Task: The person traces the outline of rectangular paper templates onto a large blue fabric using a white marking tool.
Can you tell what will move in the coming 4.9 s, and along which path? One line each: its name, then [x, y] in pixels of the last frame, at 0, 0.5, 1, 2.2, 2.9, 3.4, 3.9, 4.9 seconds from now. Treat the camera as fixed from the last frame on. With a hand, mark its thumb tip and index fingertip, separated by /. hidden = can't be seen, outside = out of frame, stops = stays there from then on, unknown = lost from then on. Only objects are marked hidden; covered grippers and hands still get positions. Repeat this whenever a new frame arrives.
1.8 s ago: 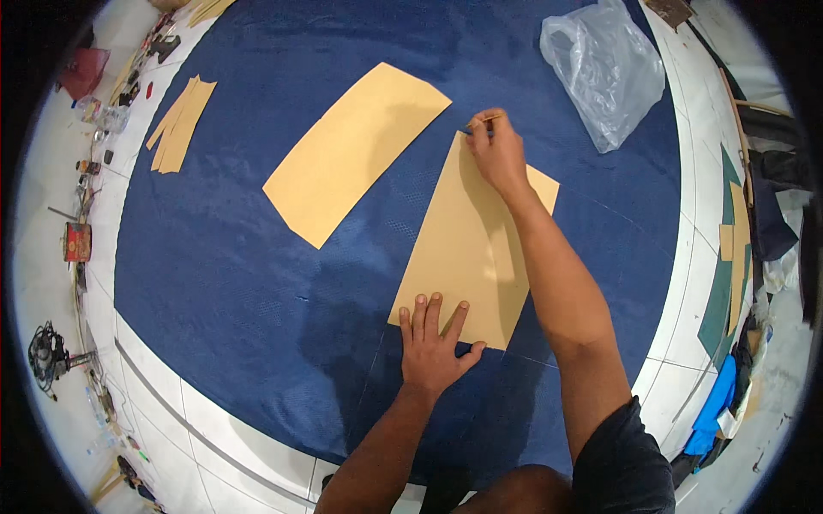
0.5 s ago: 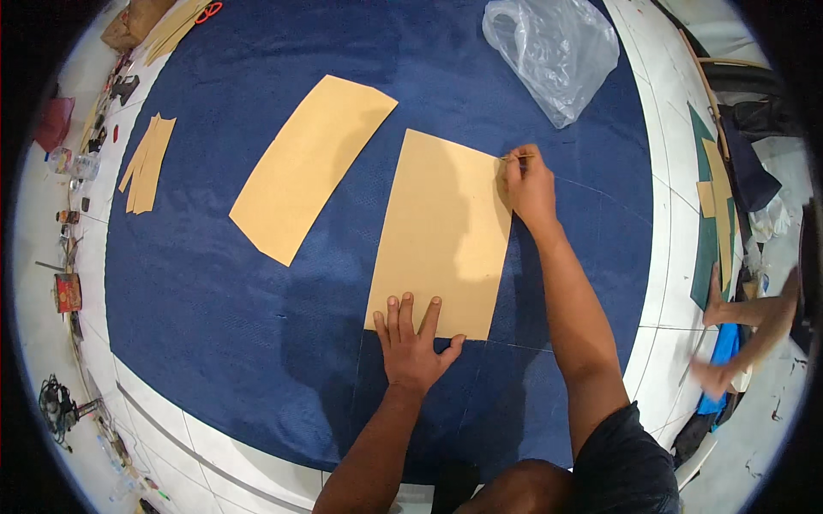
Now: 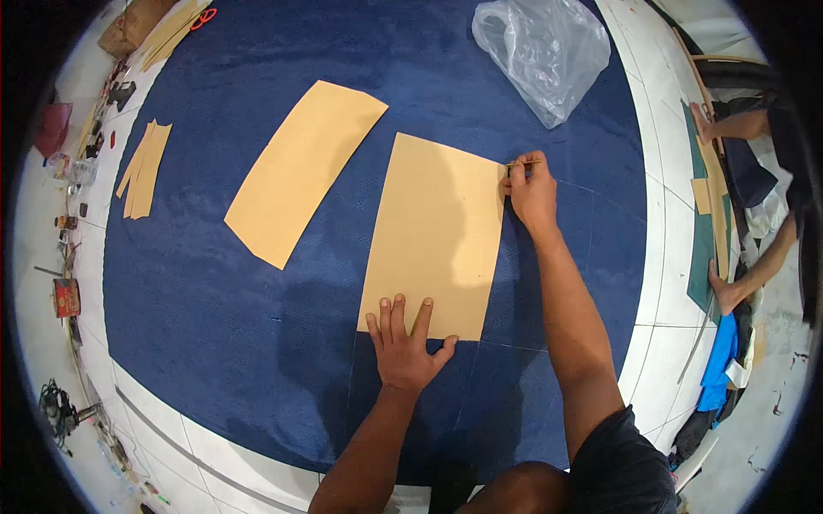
rectangular tan paper template: [432, 242] [432, 242] [432, 242] [296, 349] [310, 389] [300, 375] [284, 364] [268, 379]
thin marking pen: [522, 163] [526, 165] [491, 297] [544, 385] hidden hidden hidden [405, 397]
right hand: [517, 157]/[518, 159] [521, 158]/[521, 162] [499, 293]/[484, 285] [542, 389]/[543, 373] [540, 390]/[551, 360] [386, 368]/[392, 349] [434, 361]/[437, 349] [394, 409]/[403, 399]

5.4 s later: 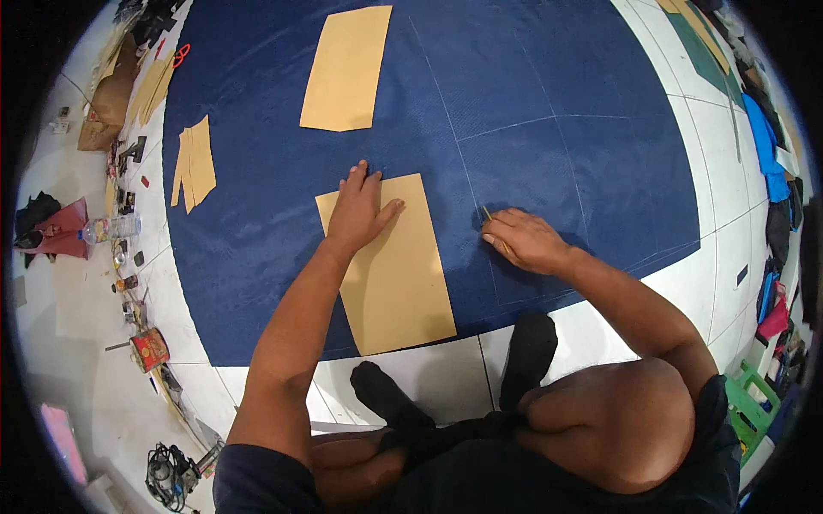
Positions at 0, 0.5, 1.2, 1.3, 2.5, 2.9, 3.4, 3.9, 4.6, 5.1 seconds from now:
rectangular tan paper template: [387, 266] [401, 263] [413, 213] [421, 212] [422, 236] stops
thin marking pen: [491, 222] [467, 251] [460, 225] [467, 225] [472, 211] stops
left hand: [395, 201]/[373, 170] [371, 263]/[326, 244] [360, 204]/[341, 184] [395, 215]/[377, 168] [421, 237]/[413, 176] [422, 241]/[415, 180] [423, 239]/[415, 179] [422, 244]/[414, 183] [424, 243]/[413, 183] [386, 283]/[381, 228]
right hand: [487, 238]/[486, 229] [466, 260]/[454, 246] [466, 240]/[447, 219] [475, 241]/[454, 221] [481, 265]/[467, 211] [482, 269]/[466, 218] stops

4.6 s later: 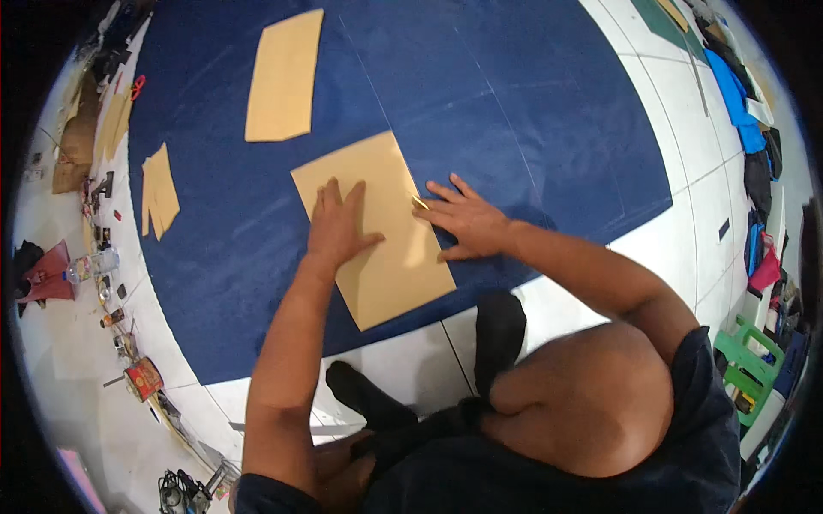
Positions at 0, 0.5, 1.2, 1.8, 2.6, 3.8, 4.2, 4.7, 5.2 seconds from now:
left hand: [378, 236]/[359, 178] [347, 281]/[333, 228] [347, 295]/[333, 233] stops

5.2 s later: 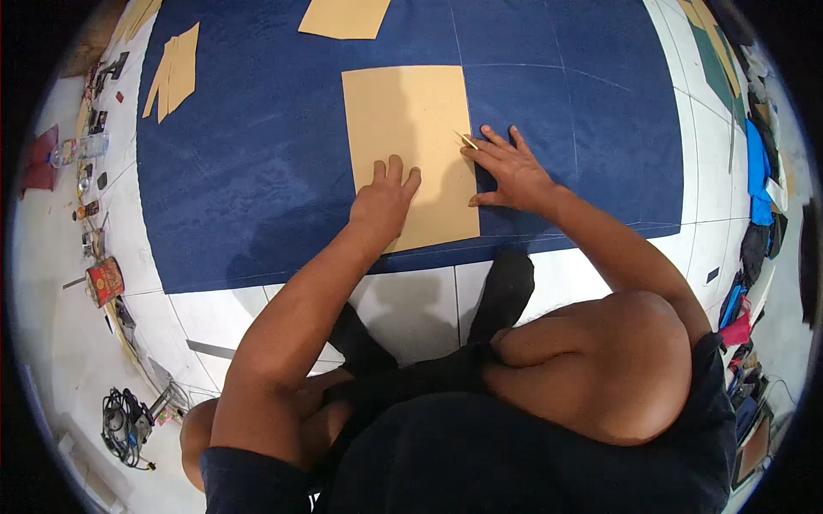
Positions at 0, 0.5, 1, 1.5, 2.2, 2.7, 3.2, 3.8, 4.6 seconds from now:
thin marking pen: [469, 143] [432, 241] [396, 260] [398, 259] [457, 243] [482, 240] [509, 236] [470, 220] [478, 188]
left hand: [394, 216]/[411, 167] [397, 226]/[416, 166] [394, 208]/[420, 162] [397, 217]/[424, 162] [400, 212]/[422, 162] [394, 205]/[419, 163] [390, 209]/[417, 163] [394, 200]/[416, 164] [439, 189]/[420, 166]
right hand: [476, 202]/[465, 145] [432, 241]/[424, 234] [391, 262]/[382, 255] [394, 260]/[385, 253] [451, 247]/[446, 240] [477, 241]/[473, 233] [500, 236]/[498, 228] [463, 224]/[455, 212] [479, 201]/[464, 182]

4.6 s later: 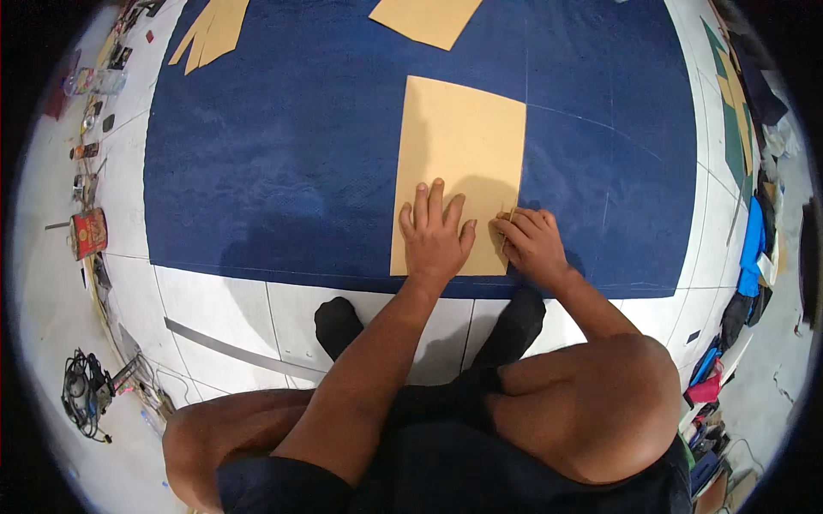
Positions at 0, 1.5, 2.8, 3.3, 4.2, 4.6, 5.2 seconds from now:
thin marking pen: [508, 225] hidden [419, 128] [431, 92] [428, 77] [429, 81] [467, 86]
left hand: [470, 217]/[456, 189] [486, 222]/[470, 191] [475, 218]/[452, 165] [447, 179]/[444, 146] [449, 193]/[434, 111] [448, 195]/[436, 107] [444, 194]/[441, 104]
right hand: [505, 237]/[497, 216] [414, 231]/[409, 223] [420, 118]/[427, 108] [425, 87]/[432, 78] [426, 70]/[434, 66] [428, 78]/[434, 71] [464, 86]/[472, 82]

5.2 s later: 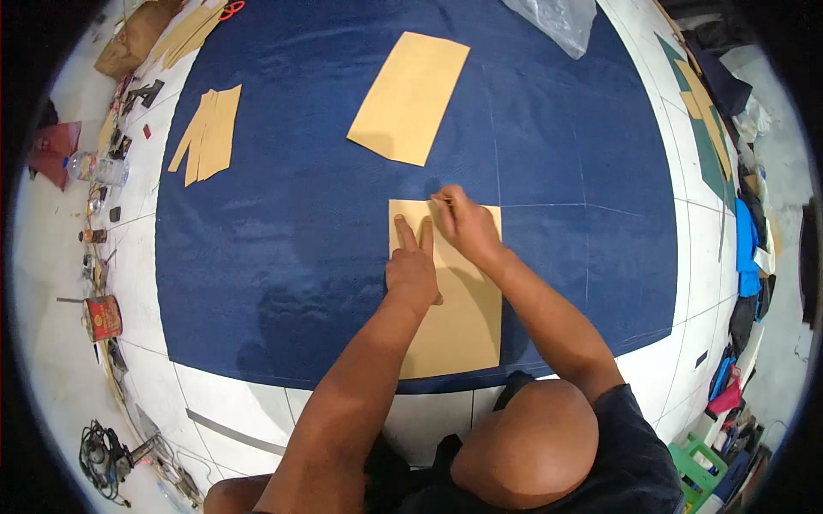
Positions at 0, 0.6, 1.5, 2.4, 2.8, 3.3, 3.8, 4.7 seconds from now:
rectangular tan paper template: [446, 290] [446, 290] [446, 290] [476, 240] [485, 233] [513, 150] [460, 118] [451, 128]
thin marking pen: [441, 197] [499, 208] [573, 233] [580, 252] [477, 288] [505, 221] [482, 186] [505, 205]
tapered tan paper template: [408, 96] [408, 96] [408, 96] [408, 96] [408, 96] [348, 80] [319, 87] [319, 87]
left hand: [434, 300]/[421, 215] [431, 304]/[424, 214] [418, 301]/[414, 215] [465, 246]/[449, 239] [402, 204]/[396, 172] [365, 145]/[342, 127] [440, 190]/[426, 164] [459, 207]/[441, 179]
right hand: [438, 199]/[445, 192] [497, 206]/[504, 201] [572, 222]/[565, 220] [573, 268]/[583, 259] [467, 301]/[482, 273] [491, 223]/[506, 191] [468, 184]/[471, 157] [492, 198]/[491, 179]

